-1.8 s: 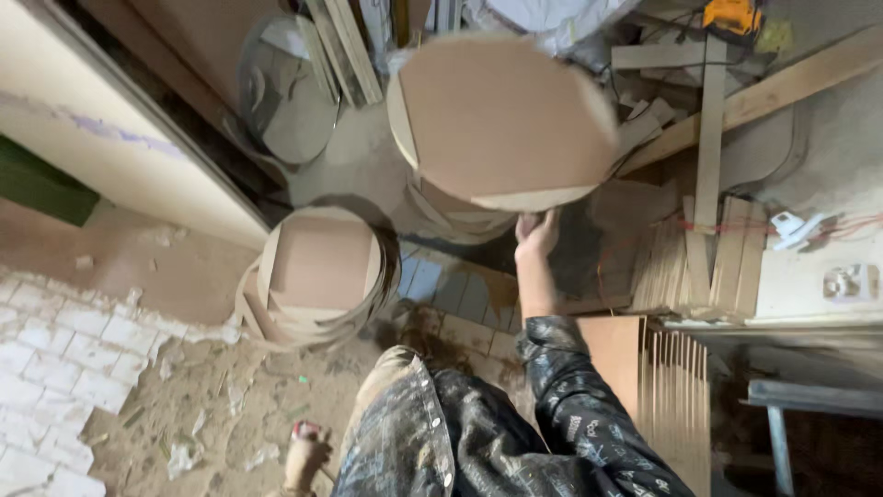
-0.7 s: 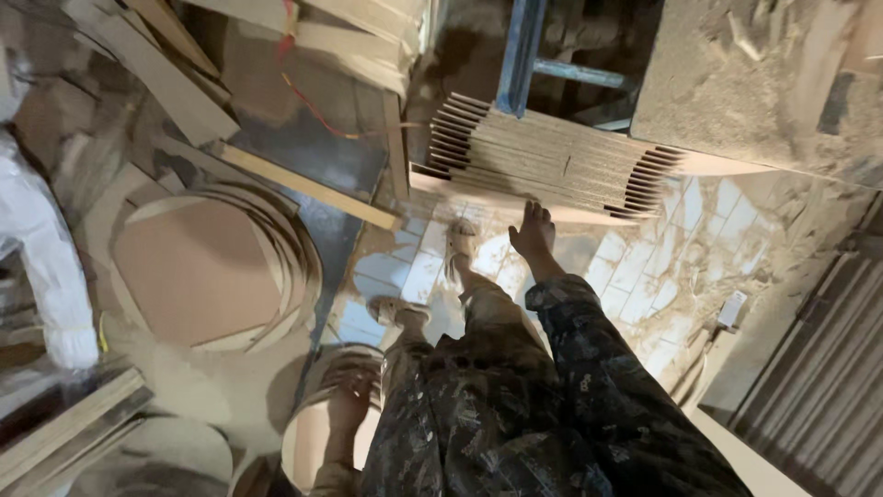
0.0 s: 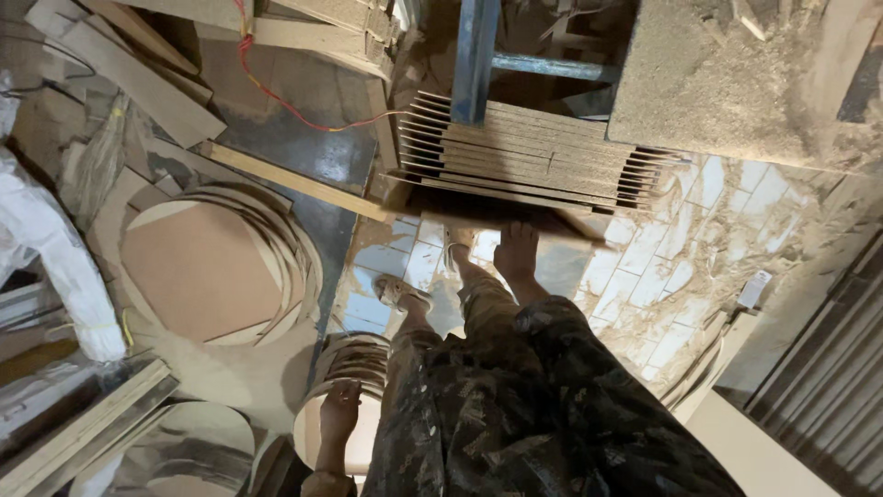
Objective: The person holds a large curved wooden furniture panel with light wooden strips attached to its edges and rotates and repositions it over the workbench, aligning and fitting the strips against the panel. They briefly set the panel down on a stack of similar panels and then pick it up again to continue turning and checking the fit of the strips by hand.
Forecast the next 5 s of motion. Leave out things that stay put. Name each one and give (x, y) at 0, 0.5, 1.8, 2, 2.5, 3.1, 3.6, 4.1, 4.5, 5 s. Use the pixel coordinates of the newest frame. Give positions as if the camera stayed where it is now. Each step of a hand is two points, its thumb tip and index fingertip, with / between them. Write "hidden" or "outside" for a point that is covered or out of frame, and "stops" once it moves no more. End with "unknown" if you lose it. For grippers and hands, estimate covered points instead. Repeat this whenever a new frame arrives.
large brown panel with four light wooden strips: (499, 218) (486, 262) outside outside (770, 264) (610, 234) (562, 95) outside outside outside
left hand: (359, 380)/(357, 383) (337, 376)/(324, 372) (612, 303)/(601, 277) (748, 361)/(741, 297) (714, 407)/(724, 401) (536, 405)/(518, 384) (462, 233)/(454, 237) outside outside outside
right hand: (498, 245)/(507, 220) (499, 294)/(505, 282) outside outside outside (759, 442)/(766, 416) (692, 302)/(693, 257) (821, 60)/outside outside outside

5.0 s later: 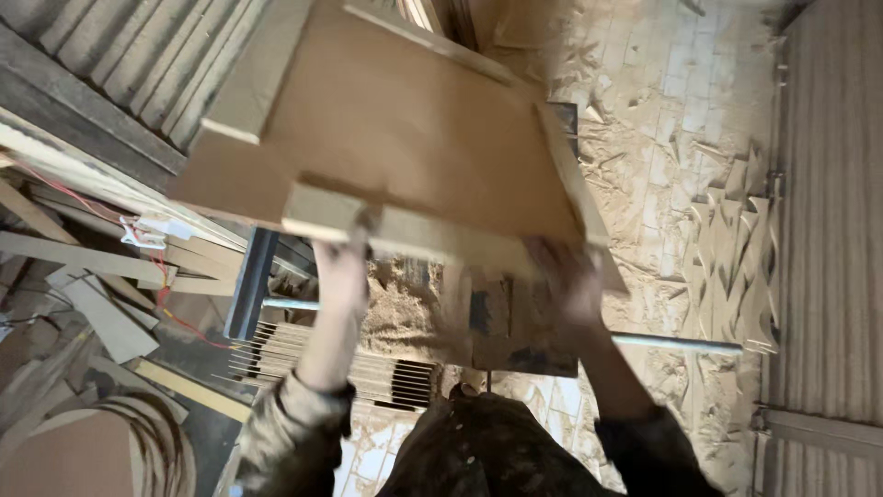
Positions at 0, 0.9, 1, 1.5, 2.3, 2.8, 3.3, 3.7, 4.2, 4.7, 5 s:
large brown panel with four light wooden strips: (411, 138) (526, 411) (529, 427) (585, 481) (603, 416) (592, 296) (591, 260) (597, 256) (597, 259) (595, 251) (595, 246)
left hand: (367, 227)/(339, 201) outside outside outside outside (535, 376)/(535, 383) (518, 351)/(522, 361) (515, 346)/(516, 356) (534, 349)/(538, 360) (529, 334)/(532, 346) (527, 325)/(527, 334)
right hand: (535, 283)/(532, 239) outside outside/(690, 495) outside (765, 493)/(764, 474) (748, 368)/(754, 354) (749, 322)/(742, 317) (736, 322)/(731, 315) (730, 328)/(731, 330) (723, 322)/(725, 323) (720, 316)/(720, 313)

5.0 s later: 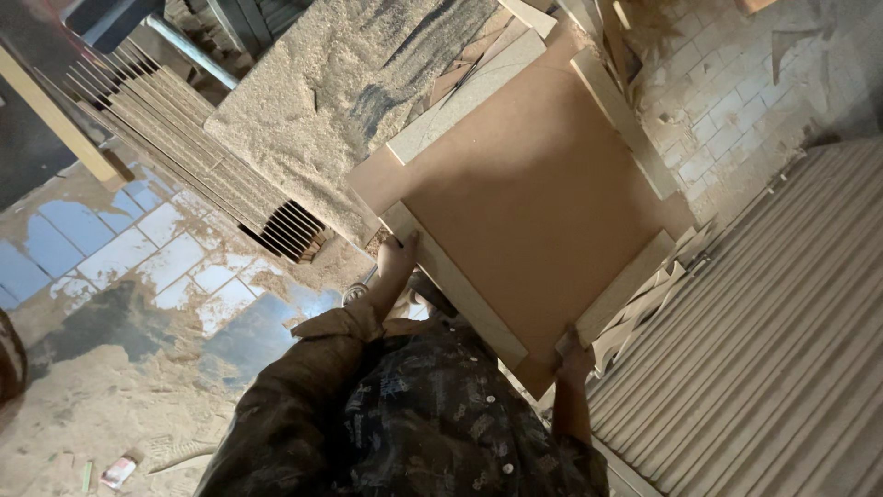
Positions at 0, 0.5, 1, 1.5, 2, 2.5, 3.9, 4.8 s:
large brown panel with four light wooden strips: (524, 202) (561, 159) (566, 163) (525, 212) (524, 207) (523, 200) (531, 204) (528, 208)
left hand: (417, 233)/(412, 240) (454, 176)/(443, 191) (443, 188)/(434, 204) (400, 249)/(398, 264) (401, 226)/(398, 243) (406, 213)/(396, 226) (411, 202)/(404, 211) (408, 168)/(401, 189)
right hand: (574, 320)/(575, 318) (600, 283)/(600, 285) (588, 292)/(585, 290) (562, 336)/(568, 335) (550, 335)/(554, 333) (536, 340)/(535, 342) (524, 335)/(520, 334) (505, 336)/(501, 339)

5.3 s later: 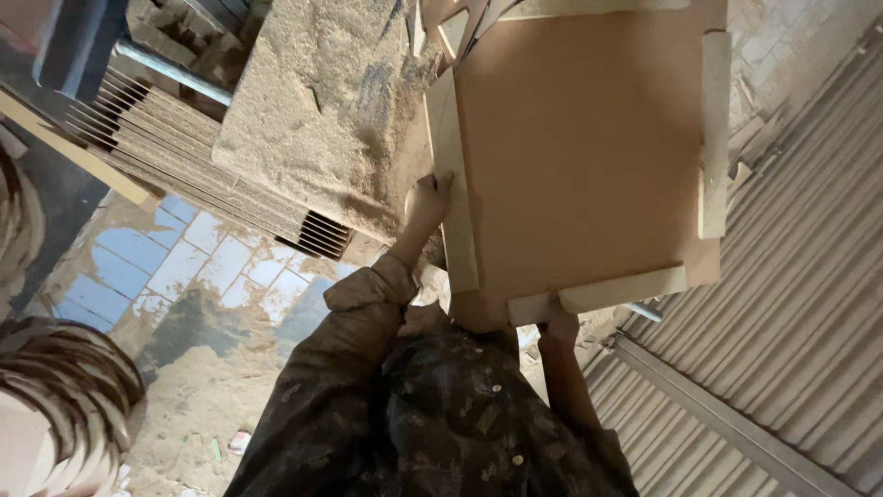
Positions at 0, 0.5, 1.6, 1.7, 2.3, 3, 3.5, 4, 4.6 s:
large brown panel with four light wooden strips: (577, 152) (602, 118) (580, 150) (580, 148) (590, 139) (582, 152) (582, 162) (582, 165) (573, 164)
left hand: (451, 172)/(440, 190) (470, 118)/(460, 128) (445, 135)/(432, 152) (446, 129)/(435, 145) (452, 156)/(438, 175) (438, 143)/(425, 160) (415, 136)/(405, 155) (399, 154)/(380, 134) (442, 228)/(441, 244)
right hand: (559, 291)/(555, 289) (568, 254)/(558, 270) (581, 294)/(576, 286) (580, 291)/(575, 285) (576, 276)/(574, 269) (549, 284)/(548, 281) (536, 288)/(525, 285) (548, 312)/(545, 297) (539, 304)/(530, 305)

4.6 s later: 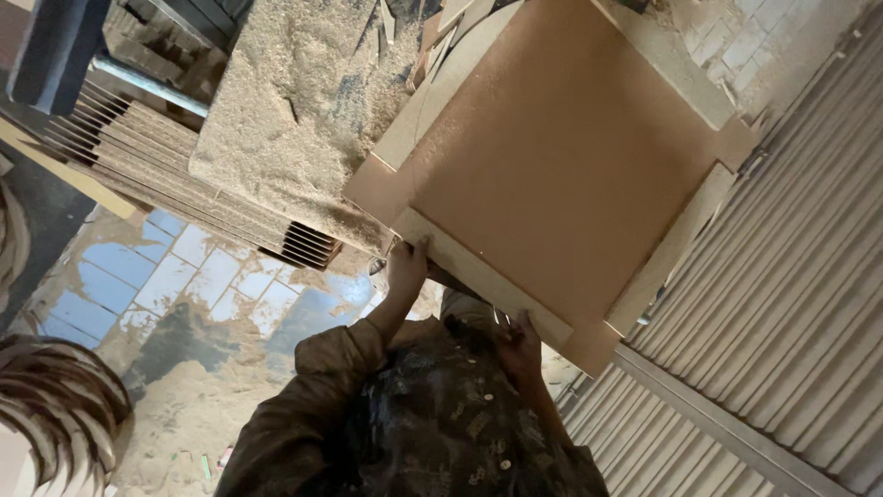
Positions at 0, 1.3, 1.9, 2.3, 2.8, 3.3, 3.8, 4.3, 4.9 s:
large brown panel with four light wooden strips: (555, 171) (566, 171) (566, 175) (570, 179) (570, 172) (555, 172) (553, 166) (584, 114) (557, 172)
left hand: (426, 238)/(425, 253) (413, 223)/(413, 240) (414, 218)/(414, 236) (413, 224)/(416, 240) (413, 204)/(416, 219) (401, 183)/(402, 198) (417, 188)/(415, 200) (446, 96)/(439, 111) (407, 186)/(401, 207)
right hand: (526, 312)/(516, 313) (640, 365)/(613, 339) (606, 321)/(611, 308) (613, 323)/(619, 313) (611, 315)/(616, 307) (580, 322)/(578, 317) (564, 314)/(561, 309) (573, 259)/(571, 256) (578, 307)/(576, 296)

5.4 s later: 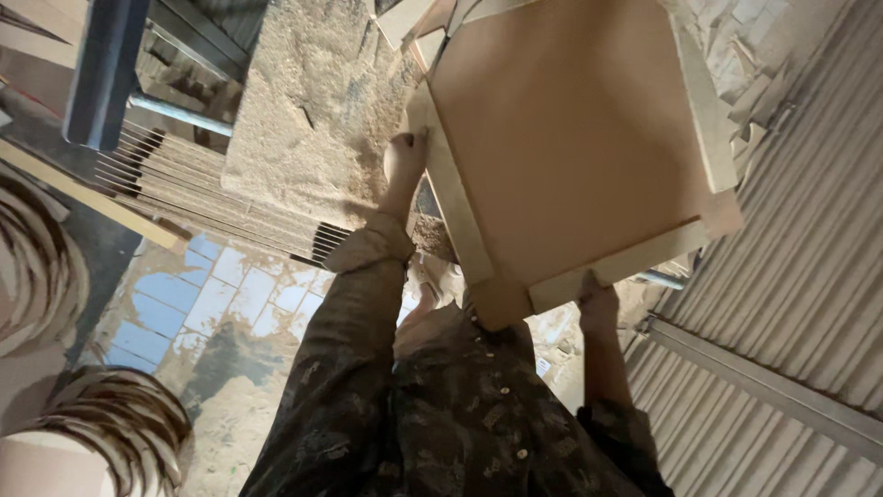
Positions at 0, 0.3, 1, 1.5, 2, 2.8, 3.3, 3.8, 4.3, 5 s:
large brown panel with four light wooden strips: (568, 138) (566, 136) (587, 94) (572, 140) (574, 131) (574, 136) (566, 134) (567, 136) (567, 137) (612, 49)
left hand: (428, 128)/(425, 150) (447, 184)/(440, 179) (461, 122)/(452, 134) (442, 163)/(435, 180) (442, 194)/(435, 199) (436, 170)/(427, 184) (416, 173)/(403, 184) (389, 213)/(382, 224) (440, 238)/(441, 255) (468, 99)/(465, 123)
right hand: (589, 274)/(589, 267) (589, 270)/(586, 268) (593, 233)/(590, 241) (619, 277)/(606, 271) (615, 264)/(607, 267) (597, 273)/(592, 271) (543, 287)/(551, 272) (538, 272)/(538, 268) (529, 267)/(526, 265) (552, 159)/(552, 154)

